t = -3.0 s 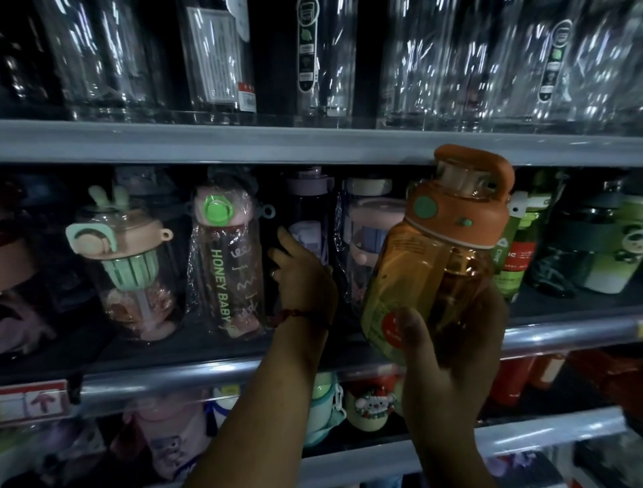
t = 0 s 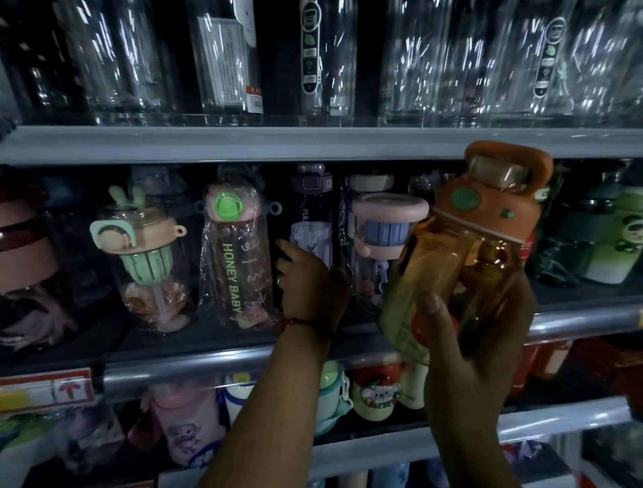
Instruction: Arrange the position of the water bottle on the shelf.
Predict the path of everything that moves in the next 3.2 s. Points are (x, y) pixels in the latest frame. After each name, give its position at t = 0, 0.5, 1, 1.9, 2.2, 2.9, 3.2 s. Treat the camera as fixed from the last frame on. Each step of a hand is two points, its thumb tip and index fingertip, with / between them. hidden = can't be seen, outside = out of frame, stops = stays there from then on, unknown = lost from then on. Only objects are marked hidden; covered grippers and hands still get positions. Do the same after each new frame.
orange bottle with carry handle: hidden (405, 269) (330, 261) (321, 258) stops

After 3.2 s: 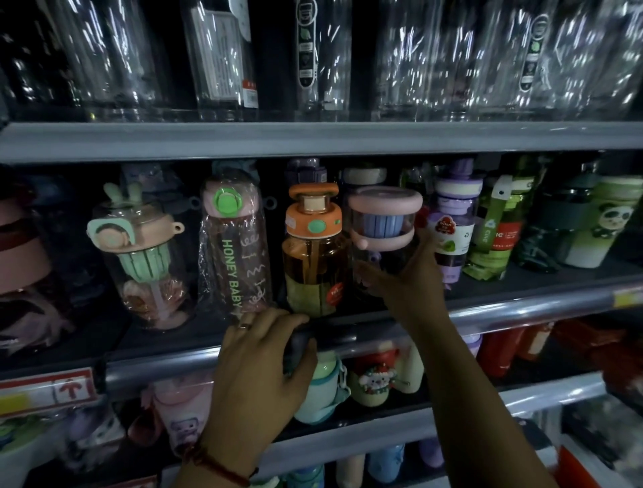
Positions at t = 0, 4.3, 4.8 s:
clear cup with pink lid and blue infuser: (383, 241) (563, 268) (545, 265)
clear bottle with grey lid and red label: (363, 178) (367, 208) (371, 208)
left hand: (309, 344)/(305, 324) (391, 240)/(346, 219) (387, 240)/(346, 221)
right hand: (356, 265)/(400, 227) (490, 310)/(504, 246) (479, 309)/(500, 251)

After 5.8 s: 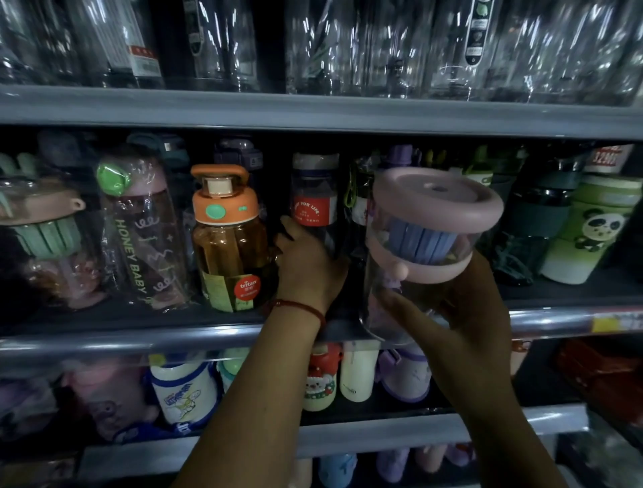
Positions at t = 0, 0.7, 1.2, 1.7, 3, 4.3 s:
clear cup with pink lid and blue infuser: (422, 254) (382, 262) (331, 219) (319, 236) stops
clear bottle with grey lid and red label: (313, 201) (316, 165) stops
left hand: (350, 250)/(283, 215) (371, 335)/(344, 273) (317, 272)/(295, 215) (311, 277)/(292, 239) (241, 280)/(190, 250) (249, 288)/(203, 256)
right hand: (391, 303)/(426, 244) (376, 300)/(393, 252) (327, 259)/(339, 220) (319, 267)/(333, 230) (311, 269)/(335, 238) (311, 267)/(334, 238)

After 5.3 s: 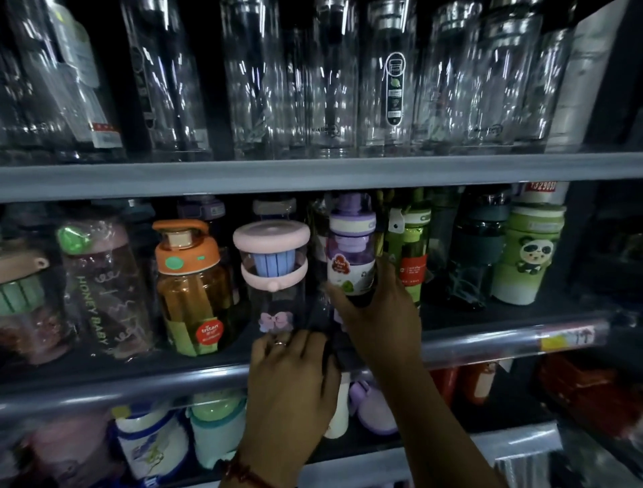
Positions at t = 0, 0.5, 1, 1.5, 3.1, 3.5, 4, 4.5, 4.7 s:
purple bottle with white label: (351, 260) (402, 270) (480, 262) (493, 256) hidden hidden hidden hidden hidden
smoky bottle with strap and red label: (320, 236) (320, 236) (340, 243) (336, 242) hidden hidden hidden hidden hidden
left hand: (330, 363)/(327, 356) (351, 346)/(346, 349) (366, 282)/(336, 261) (339, 290)/(324, 271) unknown
right hand: (330, 284)/(367, 259) (378, 307)/(405, 270) (446, 299)/(462, 279) (453, 295)/(482, 271) unknown

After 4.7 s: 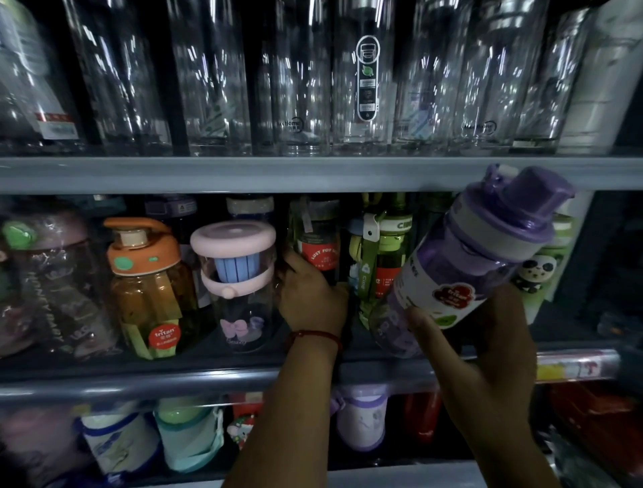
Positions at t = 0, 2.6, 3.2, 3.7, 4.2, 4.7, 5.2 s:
purple bottle with white label: hidden (361, 287) (323, 277) (319, 266) stops
green bottle with grey strap and red label: (382, 260) (382, 260) (382, 260) (382, 260) (382, 260) (382, 260) (431, 265)

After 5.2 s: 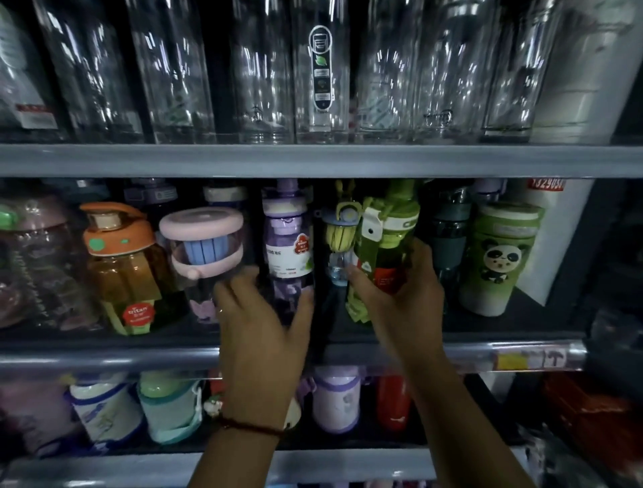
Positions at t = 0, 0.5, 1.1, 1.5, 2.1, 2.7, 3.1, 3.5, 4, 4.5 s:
green bottle with grey strap and red label: (383, 252) (388, 254) (363, 254) (358, 257) (358, 258) (426, 258) (457, 250) (451, 251) (460, 250) (466, 247)
left hand: (307, 294)/(262, 276) (333, 283)/(286, 268) (317, 298)/(285, 263) (307, 298)/(268, 260) (304, 298)/(267, 263) (344, 331)/(355, 291) (363, 275)/(328, 253) (359, 263)/(317, 246) (361, 273)/(328, 252) (354, 286)/(344, 263)
right hand: (350, 270)/(388, 241) (356, 276)/(390, 244) (336, 273)/(362, 242) (334, 277)/(362, 244) (333, 276)/(360, 247) (383, 292)/(424, 259) (409, 285)/(451, 252) (412, 288)/(449, 250) (422, 282)/(457, 248) (432, 279)/(462, 241)

